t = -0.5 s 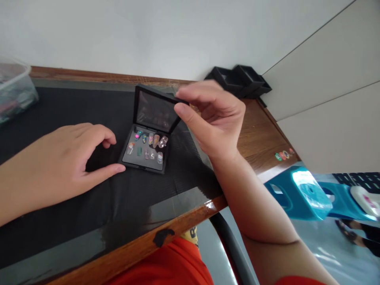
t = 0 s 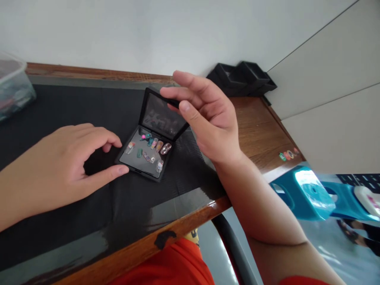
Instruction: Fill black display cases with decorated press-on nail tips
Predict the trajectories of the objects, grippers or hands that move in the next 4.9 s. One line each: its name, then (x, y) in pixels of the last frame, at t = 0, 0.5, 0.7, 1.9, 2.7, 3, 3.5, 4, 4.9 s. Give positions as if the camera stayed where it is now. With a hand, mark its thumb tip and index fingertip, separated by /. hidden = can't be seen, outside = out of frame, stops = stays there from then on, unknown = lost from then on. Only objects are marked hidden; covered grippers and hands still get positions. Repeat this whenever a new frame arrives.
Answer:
black hinged display case: (148, 148) (148, 148) (148, 149) (145, 161) (143, 166) (143, 167) (143, 166) (143, 166) (139, 173)
peach and silver press-on nail tip: (129, 148) (129, 148) (129, 148) (129, 148) (124, 181) (125, 179) (128, 180) stops
left hand: (122, 160)/(117, 148) (136, 172)/(140, 157) (137, 173)/(141, 156) (114, 185)/(108, 98) (116, 173)/(123, 126) (116, 172)/(122, 129) (120, 172)/(123, 130) (120, 196)/(129, 127) (102, 219)/(126, 133)
right hand: (174, 104)/(169, 77) (173, 107)/(160, 89) (173, 109)/(158, 93) (167, 129)/(142, 99) (162, 133)/(133, 112) (164, 133)/(134, 112) (163, 133)/(135, 110) (164, 138)/(130, 117) (147, 204)/(153, 200)

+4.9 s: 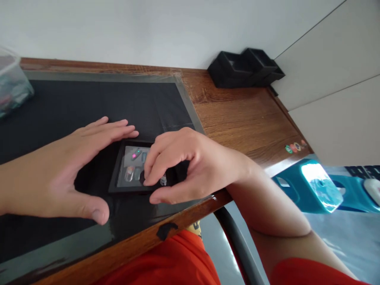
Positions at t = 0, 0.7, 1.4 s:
left hand: (105, 211)/(127, 128) (117, 190)/(124, 119) (124, 193)/(123, 110)
right hand: (148, 197)/(155, 194) (147, 191)/(159, 190) (147, 192)/(133, 156)

